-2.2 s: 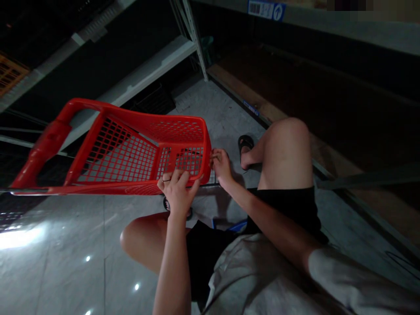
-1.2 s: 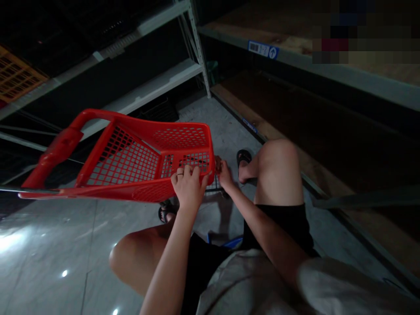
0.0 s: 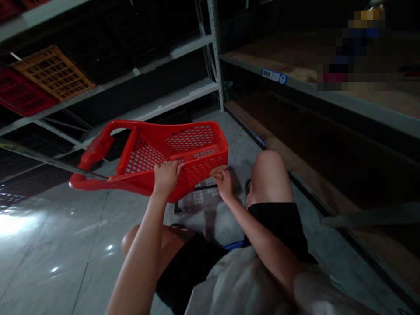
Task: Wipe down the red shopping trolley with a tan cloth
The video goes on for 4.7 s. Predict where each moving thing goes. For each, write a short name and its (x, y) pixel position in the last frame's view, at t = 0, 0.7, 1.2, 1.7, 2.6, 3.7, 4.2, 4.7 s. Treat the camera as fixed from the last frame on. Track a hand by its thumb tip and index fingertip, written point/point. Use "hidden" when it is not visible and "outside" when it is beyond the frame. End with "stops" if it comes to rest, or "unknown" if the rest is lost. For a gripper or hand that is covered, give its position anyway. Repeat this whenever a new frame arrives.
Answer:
red shopping trolley: (167, 153) (172, 162) (172, 170) (172, 171) (167, 170) (166, 171) (170, 168) (165, 173)
tan cloth: (219, 171) (219, 167) (210, 180) (208, 195) (186, 168) (185, 182) (182, 186) (177, 190)
left hand: (182, 163)/(178, 167) (196, 168)/(193, 171) (174, 177)/(169, 178) (168, 179)/(164, 183) (170, 180)/(167, 183) (172, 179)/(167, 182) (179, 177)/(175, 181) (138, 201)/(133, 194)
right hand: (217, 175)/(215, 174) (222, 171)/(219, 169) (214, 181)/(211, 179) (207, 194)/(204, 192) (198, 182)/(193, 178) (191, 186)/(187, 181) unknown

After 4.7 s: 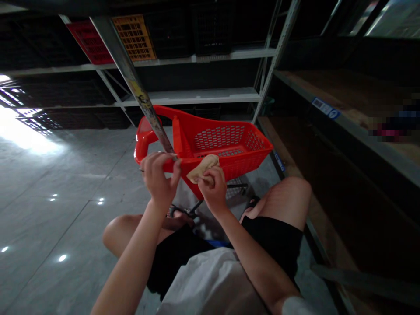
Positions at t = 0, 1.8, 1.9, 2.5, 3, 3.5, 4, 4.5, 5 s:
red shopping trolley: (207, 149) (210, 144) (210, 144) (217, 135) (210, 146) (206, 135) (204, 156) (200, 141) (207, 135)
tan cloth: (203, 169) (167, 58) (174, 67) (194, 138) (259, 139) (218, 150) (197, 120) (226, 99) (242, 137)
left hand: (179, 161)/(176, 154) (189, 158)/(192, 129) (193, 156)/(194, 130) (196, 151)/(194, 147) (186, 154)/(185, 150) (189, 155)/(190, 149) (189, 144)/(192, 144) (213, 133)/(211, 127) (186, 119)/(188, 125)
right hand: (200, 180)/(202, 176) (175, 38)/(163, 25) (182, 48)/(175, 41) (201, 138)/(194, 132) (262, 142)/(256, 138) (207, 156)/(199, 151) (217, 84)/(208, 69) (250, 37)/(247, 25) (249, 137)/(242, 129)

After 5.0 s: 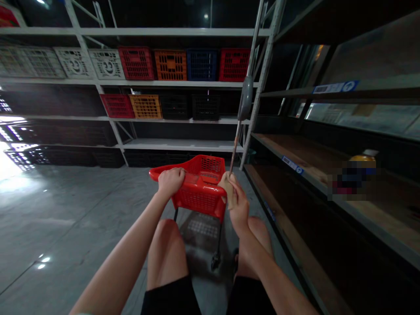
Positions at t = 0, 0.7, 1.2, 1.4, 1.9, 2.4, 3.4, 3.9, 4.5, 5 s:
red shopping trolley: (198, 184) (202, 181) (203, 175) (206, 178) (209, 178) (209, 177) (208, 181) (205, 175) stops
tan cloth: (228, 188) (225, 173) (208, 216) (206, 193) (197, 194) (200, 181) (243, 178) (223, 174) (235, 177) (241, 172)
left hand: (181, 169)/(182, 173) (190, 169)/(188, 174) (196, 170)/(195, 174) (190, 173)/(190, 172) (190, 174)/(187, 181) (199, 180)/(189, 181) (203, 184)/(192, 185) (220, 191)/(221, 185) (236, 191)/(229, 183) (226, 186)/(219, 179)
right hand: (233, 189)/(228, 181) (239, 171)/(240, 169) (213, 183)/(207, 172) (228, 178)/(224, 173) (201, 168)/(199, 169) (206, 168)/(205, 165) (248, 169)/(241, 168) (224, 177)/(216, 172) (235, 176)/(225, 175) (243, 168)/(236, 165)

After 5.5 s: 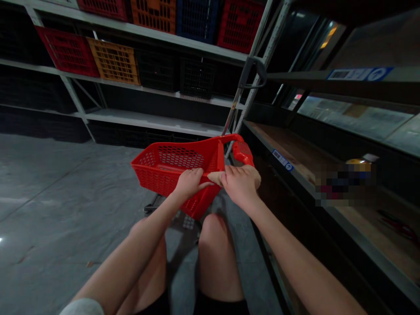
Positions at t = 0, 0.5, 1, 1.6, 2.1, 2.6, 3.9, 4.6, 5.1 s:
red shopping trolley: (194, 171) (189, 168) (190, 166) (192, 168) (192, 163) (196, 160) (202, 158) stops
tan cloth: (241, 176) (228, 168) (225, 168) (223, 168) (222, 165) (213, 164) (210, 193) (205, 160) (236, 156)
left hand: (212, 182)/(202, 176) (209, 185)/(206, 175) (198, 182)/(194, 178) (199, 181)/(197, 177) (203, 175)/(202, 170) (190, 168)/(183, 171) (196, 166)/(192, 165) (187, 166)/(184, 162) (187, 169)/(186, 164)
right hand: (223, 173)/(225, 170) (231, 156)/(222, 158) unknown

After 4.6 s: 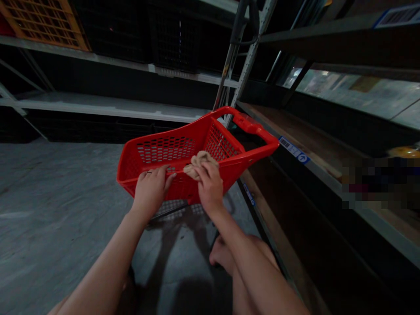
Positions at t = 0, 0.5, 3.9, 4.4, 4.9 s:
tan cloth: (199, 164) (244, 154) hidden (157, 225) (185, 181)
left hand: (172, 175)/(169, 168) (174, 181)/(172, 171) (175, 191)/(184, 182) (162, 194)/(160, 200) (169, 192)/(169, 195)
right hand: (205, 175)/(195, 167) (243, 163)/(239, 153) unknown

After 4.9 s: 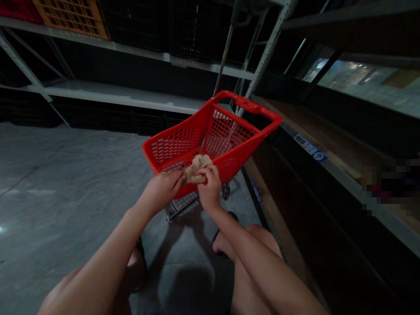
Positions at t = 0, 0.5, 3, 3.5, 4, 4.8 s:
red shopping trolley: (209, 147) (208, 148) (172, 146) (160, 143) (153, 142) (145, 143)
tan cloth: (198, 169) (244, 149) (195, 180) (191, 192) (186, 198) (166, 200)
left hand: (182, 177)/(181, 181) (187, 182)/(191, 174) (180, 192)/(177, 192) (176, 185)/(175, 187) (187, 181)/(183, 182) (147, 189)/(152, 192)
right hand: (201, 178)/(197, 176) (248, 152)/(246, 140) (192, 187)/(197, 176) (185, 194)/(189, 185) (180, 200)/(183, 198) (168, 204)/(163, 197)

